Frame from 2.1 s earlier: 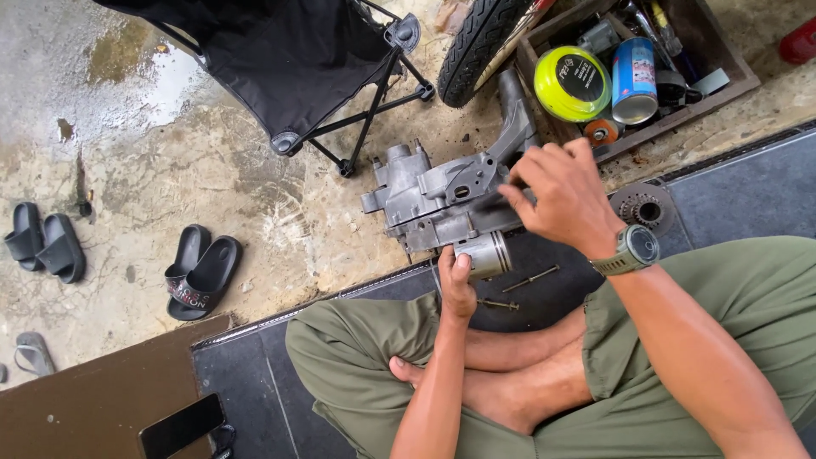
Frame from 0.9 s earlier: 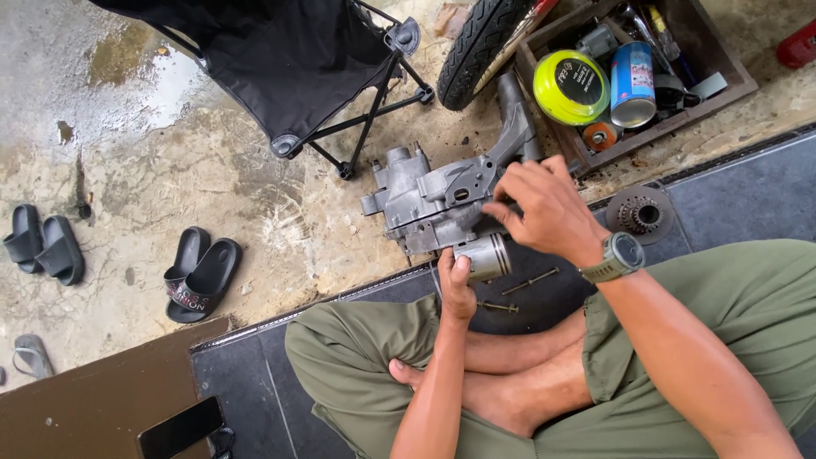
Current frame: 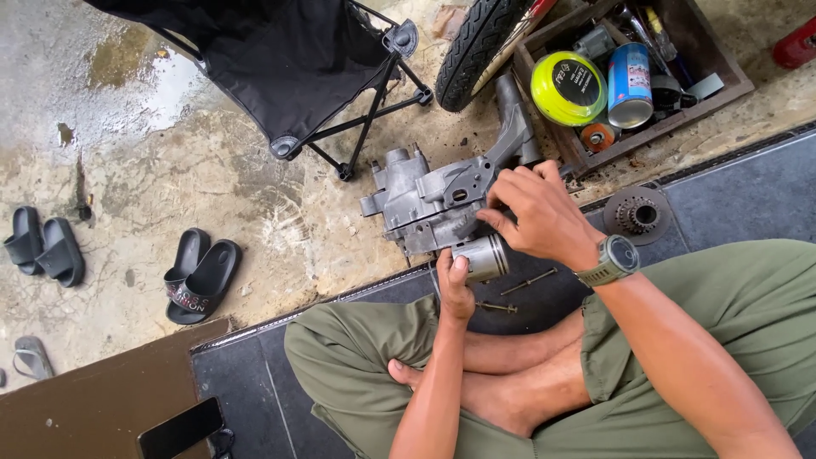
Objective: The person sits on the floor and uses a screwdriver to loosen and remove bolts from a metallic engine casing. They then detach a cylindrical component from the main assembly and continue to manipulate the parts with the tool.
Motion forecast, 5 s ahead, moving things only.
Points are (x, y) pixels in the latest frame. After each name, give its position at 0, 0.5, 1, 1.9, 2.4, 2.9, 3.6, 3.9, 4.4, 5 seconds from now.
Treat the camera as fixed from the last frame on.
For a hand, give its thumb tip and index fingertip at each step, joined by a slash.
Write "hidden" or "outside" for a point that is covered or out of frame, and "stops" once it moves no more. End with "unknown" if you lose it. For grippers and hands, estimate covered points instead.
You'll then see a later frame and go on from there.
black-handled wire brush: (504, 209) (514, 197) (508, 205) (504, 210) (525, 198) (532, 197) (543, 195) (538, 213) (543, 229) (543, 250)
left hand: (454, 268)/(463, 255) (451, 266)/(463, 255) (453, 265)/(463, 254) (459, 265)/(470, 251) (449, 267)/(462, 256) (459, 268)/(469, 256) (455, 260)/(451, 251) (445, 255)/(465, 264) stops
right hand: (478, 212)/(496, 209) (485, 197)/(506, 194) (482, 206)/(499, 203) (480, 216)/(497, 213) (502, 200)/(520, 202) (508, 202)/(525, 206) (514, 198)/(534, 196) (511, 214)/(524, 216) (516, 233)/(539, 236) (513, 257)/(545, 261)

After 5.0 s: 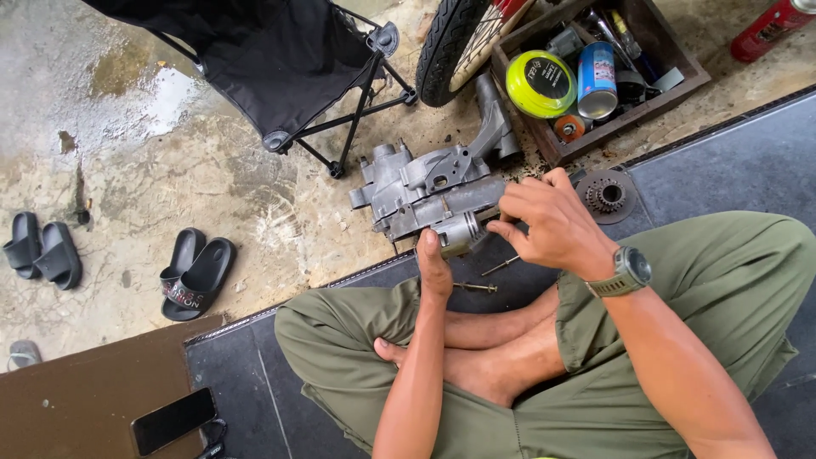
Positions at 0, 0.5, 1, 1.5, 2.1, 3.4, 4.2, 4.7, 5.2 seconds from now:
black-handled wire brush: (513, 217) (512, 207) (510, 208) (510, 206) (507, 207) (509, 234) (518, 281) (501, 270) (508, 277)
left hand: (432, 238)/(449, 241) (436, 235)/(449, 246) (432, 234)/(447, 253) (433, 234)/(443, 250) (433, 234)/(443, 251) (442, 240)/(437, 225) (436, 235)/(446, 243) stops
right hand: (486, 224)/(515, 227) (484, 207)/(511, 212) (487, 215)/(513, 219) (486, 207)/(512, 211) (485, 206)/(510, 212) (494, 231)/(498, 228) (495, 261)/(501, 265) (487, 256)/(497, 263) (491, 269)/(508, 271)

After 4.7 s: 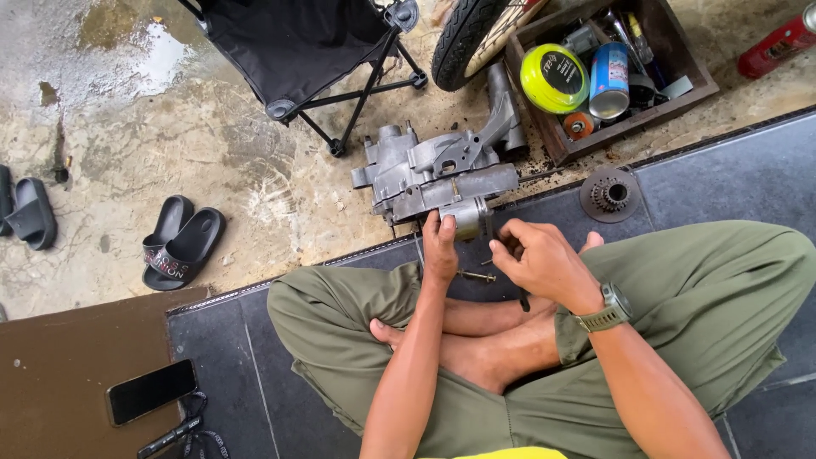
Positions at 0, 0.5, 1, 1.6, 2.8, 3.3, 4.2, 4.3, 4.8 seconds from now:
black-handled wire brush: (509, 258) (515, 265) (513, 258) (513, 264) (512, 268) (509, 266) (509, 259) (509, 259) (522, 232)
left hand: (444, 219)/(454, 228) (444, 221)/(455, 225) (443, 220)/(453, 223) (442, 222)/(453, 215) (447, 226)/(452, 212) (444, 222)/(452, 211) (446, 214)/(459, 214) (445, 212)/(459, 209) (437, 212)/(466, 207)
right hand: (496, 242)/(505, 251) (498, 256)/(515, 259) (499, 246)/(507, 252) (500, 249)/(514, 265) (500, 250)/(524, 269) (498, 244)/(520, 263) (496, 238)/(514, 259) (497, 236)/(514, 260) (509, 219)/(508, 231)

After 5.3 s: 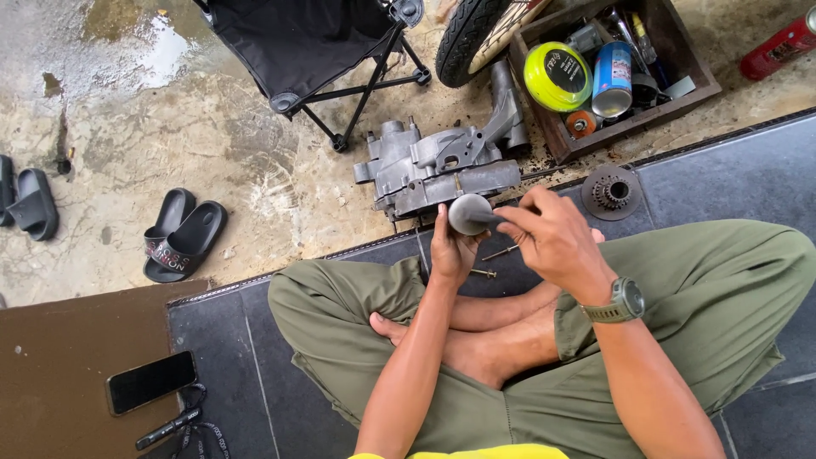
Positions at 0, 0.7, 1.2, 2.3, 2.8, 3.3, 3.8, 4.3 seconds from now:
left hand: (441, 207)/(476, 201) (439, 206)/(479, 201) (443, 208)/(475, 203) (432, 210)/(484, 205) (443, 208)/(483, 202) (444, 207)/(483, 206) (450, 233)/(432, 207) (495, 232)/(446, 200)
right hand: (497, 225)/(501, 216) (505, 225)/(507, 222) (496, 231)/(502, 227) (505, 228)/(515, 225) (497, 234)/(506, 236) (489, 228)/(504, 226) (493, 229)/(498, 226) (493, 215)/(508, 212)

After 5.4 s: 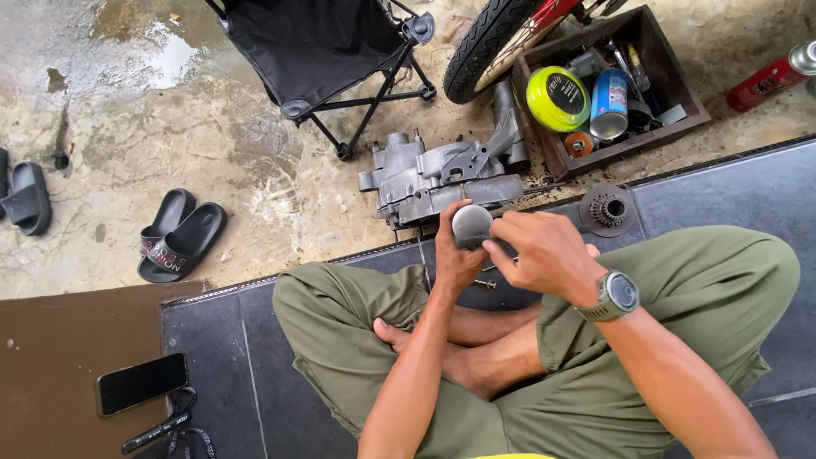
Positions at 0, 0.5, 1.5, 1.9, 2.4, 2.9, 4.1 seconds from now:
black-handled wire brush: (500, 242) (519, 212) (518, 216) (518, 211) (496, 240) (515, 225) (501, 237)
right hand: (487, 243)/(499, 241) (508, 216)/(521, 216) (501, 218)/(515, 218) (506, 213)/(519, 211) (486, 241)/(496, 242) (498, 220)/(510, 218) (488, 234)/(500, 237)

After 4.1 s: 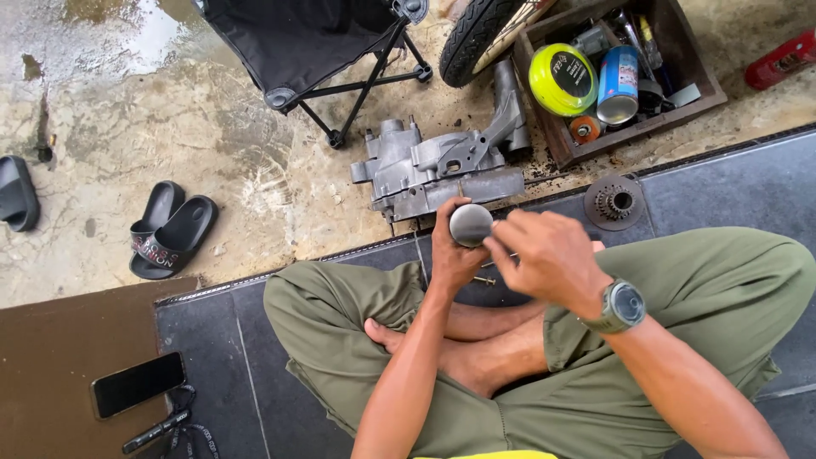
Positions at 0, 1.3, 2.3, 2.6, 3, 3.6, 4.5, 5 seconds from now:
black-handled wire brush: (502, 242) (522, 222) (517, 232) (513, 232) (510, 237) (525, 224) (508, 220) (503, 219)
right hand: (487, 239)/(501, 242) (511, 224)/(523, 222) (499, 235)/(510, 228) (497, 232)/(506, 225) (493, 239)/(502, 231) (509, 227)/(521, 218) (497, 224)/(509, 215) (497, 223)/(503, 217)

